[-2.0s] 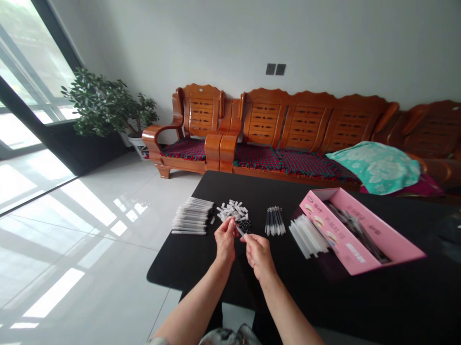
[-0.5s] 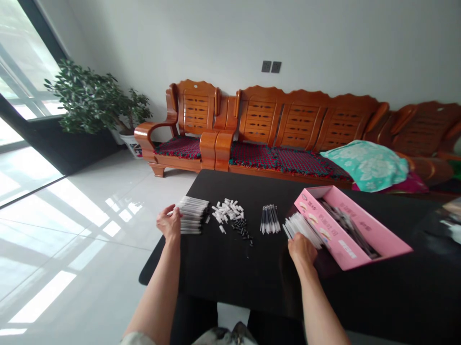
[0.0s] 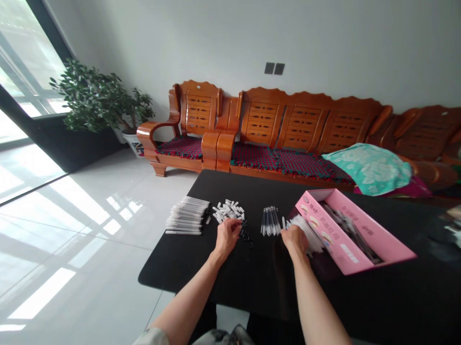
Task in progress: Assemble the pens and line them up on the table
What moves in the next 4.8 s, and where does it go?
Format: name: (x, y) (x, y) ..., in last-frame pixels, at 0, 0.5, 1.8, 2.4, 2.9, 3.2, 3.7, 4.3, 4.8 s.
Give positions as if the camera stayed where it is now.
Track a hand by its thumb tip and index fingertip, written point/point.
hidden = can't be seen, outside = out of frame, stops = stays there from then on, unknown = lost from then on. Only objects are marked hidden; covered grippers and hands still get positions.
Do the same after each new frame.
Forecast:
translucent white pen barrel: (285, 226) (276, 224) (270, 229) (270, 230) (269, 223) (276, 214) (279, 216) (267, 222) (254, 236)
thin ink refill: hidden hidden hidden (255, 223) (235, 230) (230, 236) (232, 236) (240, 232) (240, 246)
left hand: (240, 226)/(242, 223) (249, 229)/(252, 224) (255, 225)/(252, 223) (253, 227)/(251, 223) (250, 229)/(248, 232) (243, 241)/(243, 242) (245, 243)/(245, 244) (256, 235)/(254, 232) (244, 249)/(241, 244)
right hand: (285, 230)/(286, 232) (278, 226)/(279, 227) (271, 232)/(270, 237) (271, 231)/(272, 238) (269, 223)/(270, 225) (270, 217)/(272, 216) (274, 217)/(276, 216) (263, 225)/(265, 225) (250, 237)/(252, 237)

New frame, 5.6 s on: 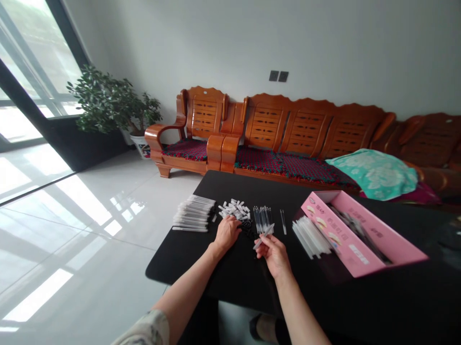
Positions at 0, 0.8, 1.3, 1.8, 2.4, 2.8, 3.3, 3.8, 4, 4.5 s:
translucent white pen barrel: (264, 238) (269, 220) stops
small black pen tip: (240, 224) (251, 221) (251, 223) (252, 224) (251, 226) stops
left hand: (240, 230)/(243, 226) (252, 225)/(251, 222) (252, 224)/(251, 223) (253, 225)/(250, 224) (252, 226)/(249, 229) (251, 225)/(248, 232) (252, 226)/(249, 226) (251, 225)/(248, 226) (251, 226)/(249, 232) (252, 230)/(249, 232)
right hand: (262, 236)/(261, 237) (267, 222)/(267, 220) (264, 222)/(264, 221) stops

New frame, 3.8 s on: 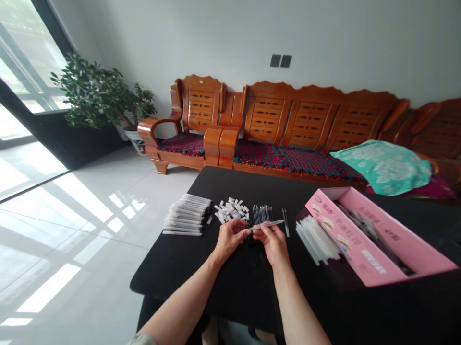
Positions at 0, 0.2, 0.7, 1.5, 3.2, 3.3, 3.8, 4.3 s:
translucent white pen barrel: (267, 224) (267, 224) (267, 224) (266, 225) hidden (241, 226) stops
left hand: (250, 229)/(247, 229) (250, 230)/(248, 236) (251, 234)/(248, 236) (251, 235)/(249, 235) (227, 215)/(227, 215) (228, 216)/(228, 215) (234, 219)/(233, 220) (236, 218)/(237, 218)

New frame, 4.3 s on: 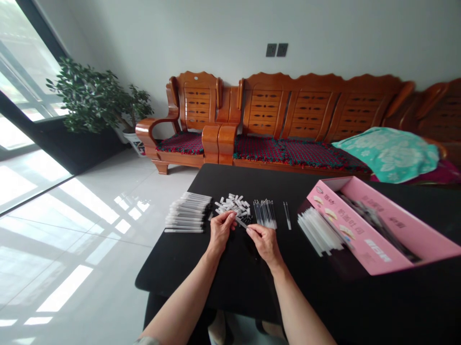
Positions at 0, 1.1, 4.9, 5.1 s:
translucent white pen barrel: (241, 222) (168, 210) (184, 231) (184, 231)
left hand: (235, 214)/(237, 214) (161, 205)/(160, 206) unknown
right hand: (248, 230)/(245, 231) (257, 225)/(255, 230) (265, 222)/(261, 228) (279, 219)/(273, 223)

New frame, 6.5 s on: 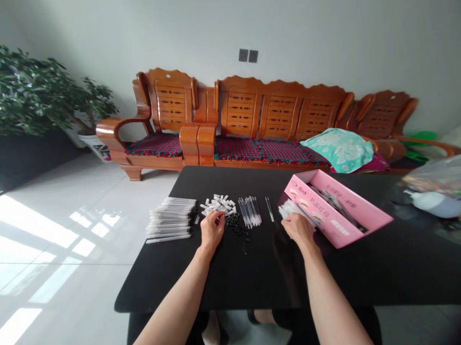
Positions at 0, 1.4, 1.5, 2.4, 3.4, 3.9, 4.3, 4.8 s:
translucent white pen barrel: (287, 218) (261, 215) (262, 215) (253, 210) (259, 210) (254, 216) (249, 216) (258, 215)
left hand: (223, 216)/(226, 215) (225, 216)/(228, 216) (225, 216)/(228, 216) (230, 213)/(231, 217) (240, 225)/(242, 224) (233, 212)/(239, 212) (227, 210)/(237, 204) (237, 225)/(240, 223)
right hand: (286, 221)/(287, 224) (263, 221)/(263, 221) (264, 221)/(264, 221) (251, 215)/(247, 216) (254, 213)/(252, 213) (245, 220)/(243, 219) (243, 220)/(240, 219) (258, 215)/(256, 218)

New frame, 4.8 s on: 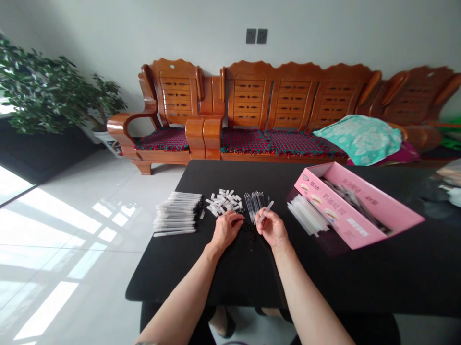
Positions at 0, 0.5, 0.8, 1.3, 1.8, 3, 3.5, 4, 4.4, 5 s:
small black pen tip: hidden (252, 238) (245, 218) stops
left hand: (242, 221)/(245, 220) (255, 242)/(258, 241) (246, 219)/(247, 218) (243, 216)/(243, 216) (246, 218)/(243, 217) (249, 218)/(246, 213) (248, 217)/(245, 216) (245, 216)/(246, 221) (245, 216)/(245, 217) (246, 219)/(245, 222)

